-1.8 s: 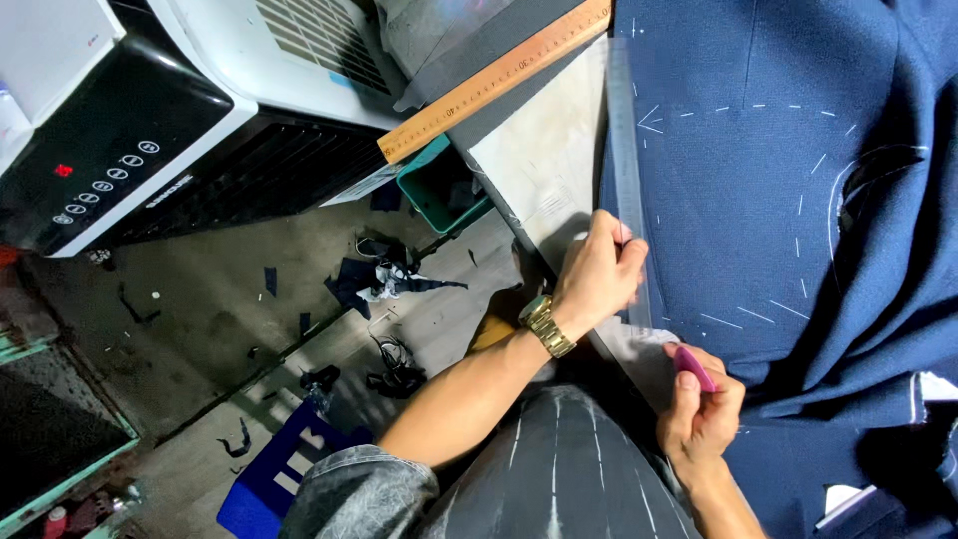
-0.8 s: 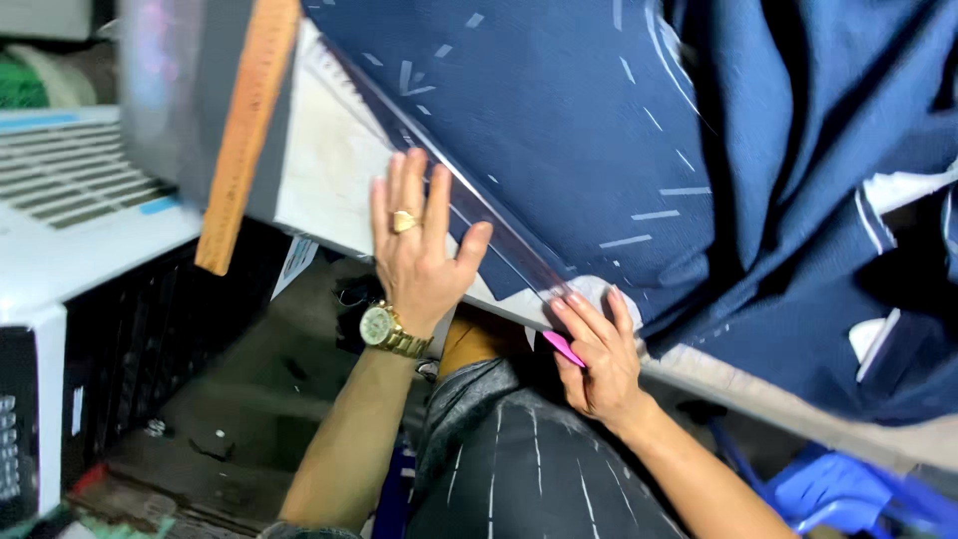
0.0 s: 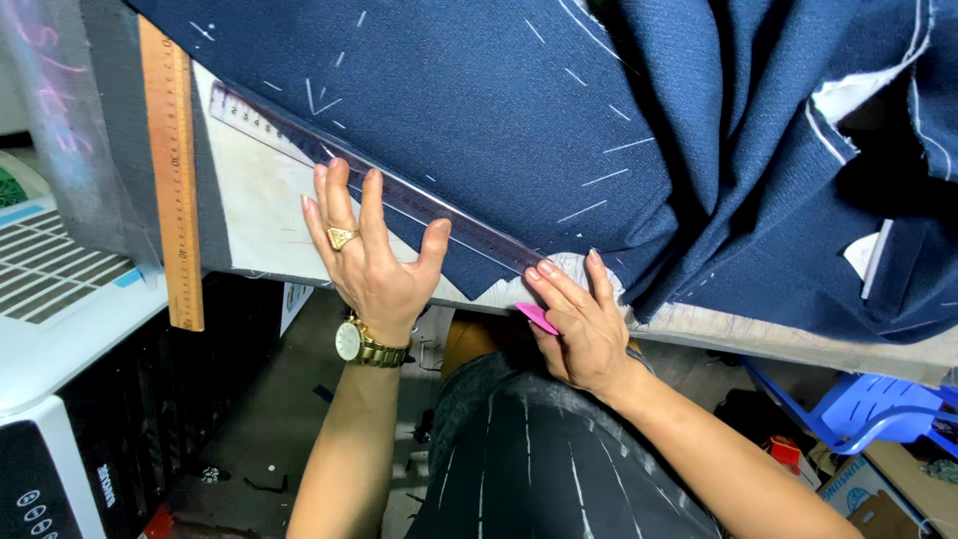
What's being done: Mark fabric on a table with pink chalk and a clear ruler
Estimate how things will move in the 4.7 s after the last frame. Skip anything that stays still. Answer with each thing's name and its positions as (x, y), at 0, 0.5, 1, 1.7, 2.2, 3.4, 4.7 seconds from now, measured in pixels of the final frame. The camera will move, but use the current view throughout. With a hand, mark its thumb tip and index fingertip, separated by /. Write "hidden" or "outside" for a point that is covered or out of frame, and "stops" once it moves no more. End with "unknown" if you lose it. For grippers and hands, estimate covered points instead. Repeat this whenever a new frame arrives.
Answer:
clear plastic ruler: (382, 187) (381, 187) (375, 183) (374, 180) (374, 183) (370, 183) (356, 198)
pink tailor's chalk: (537, 317) (534, 320) (534, 319) (536, 316) (534, 315) (534, 314) (280, 113)
left hand: (450, 220)/(374, 173) (442, 219)/(360, 171) (443, 219)/(364, 168) (444, 218)/(365, 170) (439, 220)/(360, 172) (442, 217)/(362, 170) (432, 246)/(349, 176)
right hand: (525, 323)/(539, 319) (523, 325)/(536, 321) (524, 324)/(537, 319) (524, 321)/(537, 317) (524, 321)/(537, 317) (526, 320)/(538, 316) (290, 123)/(331, 138)

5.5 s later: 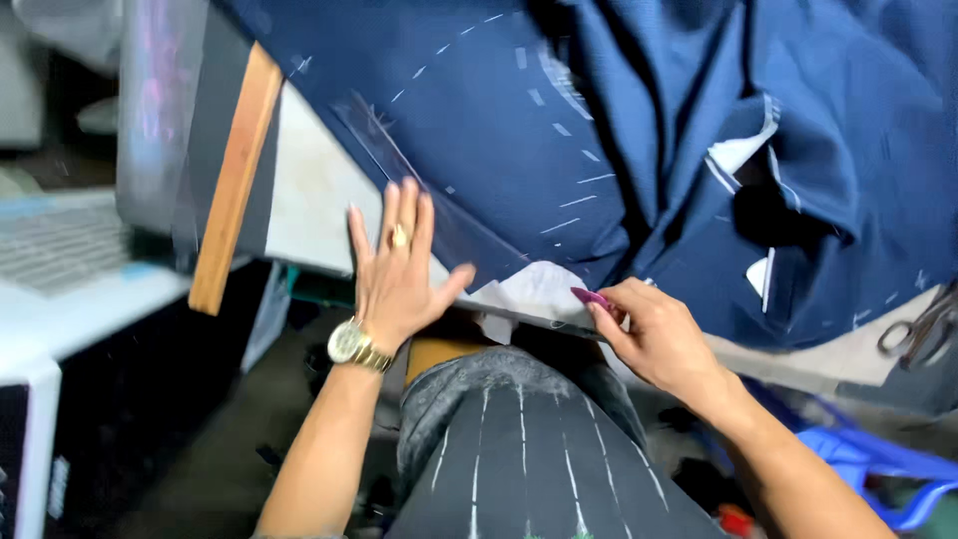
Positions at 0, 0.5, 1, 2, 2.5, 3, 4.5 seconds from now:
clear plastic ruler: (422, 202) (484, 268) (490, 271) (495, 270) (494, 268) (494, 268) (392, 135)
pink tailor's chalk: (594, 299) (570, 310) (538, 329) (528, 342) (524, 328) (550, 262) outside
left hand: (472, 261)/(426, 196) (479, 294)/(512, 256) (465, 306)/(511, 270) (470, 308)/(511, 269) (468, 308)/(510, 268) (470, 307)/(511, 266) (329, 192)/(335, 180)
right hand: (590, 309)/(593, 305) (560, 315)/(562, 319) (531, 331)/(535, 333) (528, 345)/(522, 338) (521, 333)/(532, 330) (544, 268)/(556, 264) outside

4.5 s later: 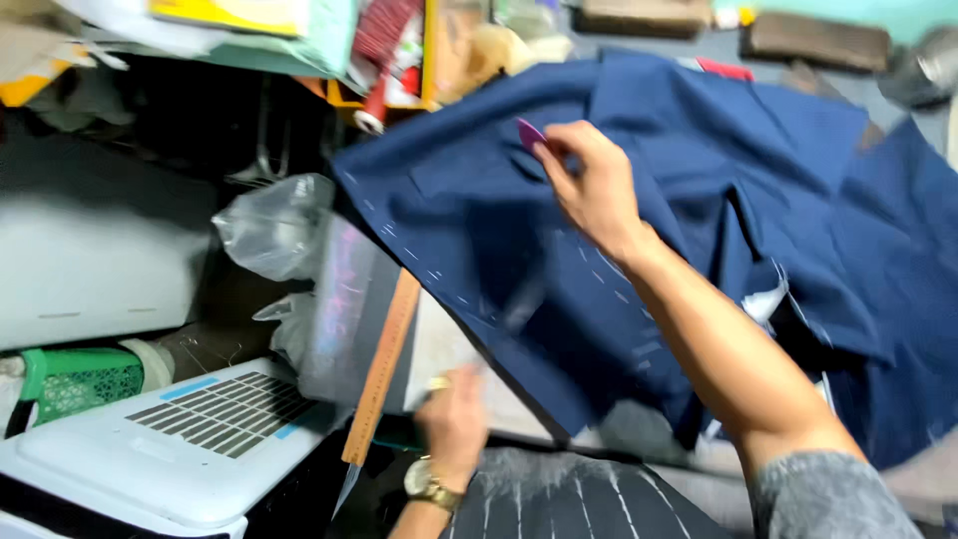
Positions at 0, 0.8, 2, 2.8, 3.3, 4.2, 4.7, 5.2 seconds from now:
clear plastic ruler: (506, 326) (373, 318) stops
navy blue jacket fabric: (689, 232) (689, 232) (689, 232) (689, 232) (718, 234) (712, 209) (748, 219) (712, 218)
curved card template, white on one side and orange-black on the other: hidden hidden hidden (602, 314) (628, 277) stops
yellow cartoon-cover notebook: (228, 12) (228, 12) outside hidden hidden hidden hidden hidden
left hand: (468, 374)/(469, 364) (301, 207)/(296, 195) outside (546, 316)/(542, 292) (704, 277)/(694, 252) (759, 285)/(762, 248) (647, 254)/(653, 241) (611, 269)/(620, 250)
right hand: (541, 149)/(545, 153) (393, 65)/(391, 66) (278, 39)/(280, 36) (654, 425)/(647, 424) (792, 347)/(802, 328) (955, 344)/outside outside (856, 338)/(882, 319)

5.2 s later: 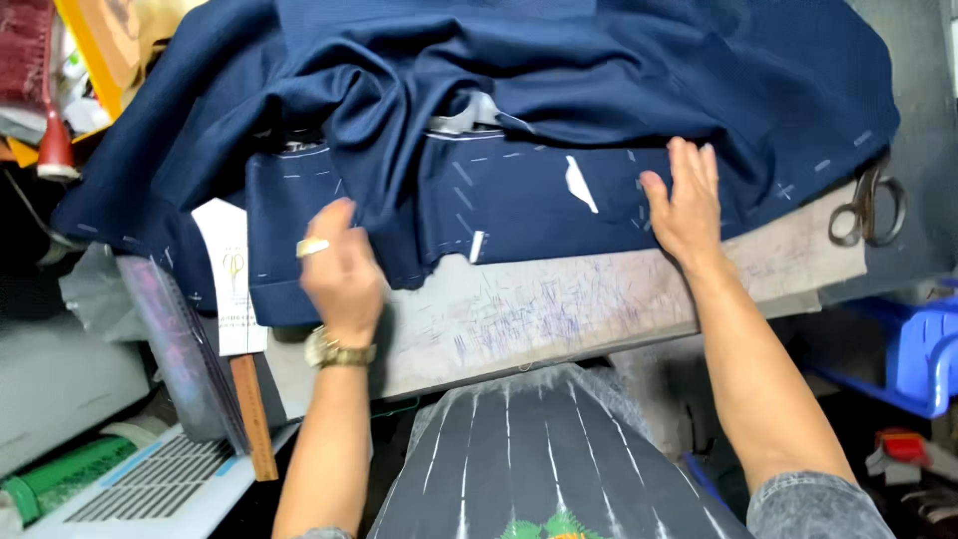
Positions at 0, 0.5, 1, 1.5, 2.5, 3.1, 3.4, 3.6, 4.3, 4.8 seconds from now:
navy blue jacket fabric: (464, 112) (471, 119) (491, 144) (502, 213) stops
curved card template, white on one side and orange-black on the other: (232, 275) (232, 283) (376, 272) (456, 282) (459, 244) (457, 254) stops
left hand: (337, 230)/(337, 206) (253, 255)/(230, 243) (364, 274)/(361, 272) (466, 288)/(442, 269) (507, 280)/(497, 256) stops
right hand: (646, 180)/(670, 147) (663, 206)/(662, 192) (567, 274)/(562, 265) (537, 274)/(529, 264) (534, 286)/(529, 284) (536, 295)/(541, 287) stops

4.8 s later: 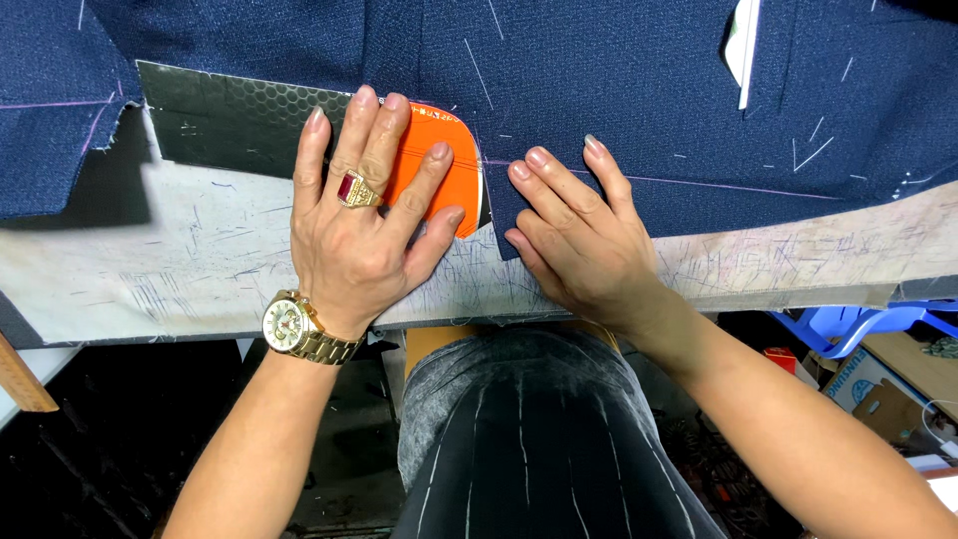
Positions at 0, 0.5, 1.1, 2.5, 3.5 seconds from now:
right hand: (511, 229)/(521, 223) (511, 229)/(521, 223) (511, 227)/(522, 223) (502, 232)/(504, 227) (508, 245)/(491, 228)

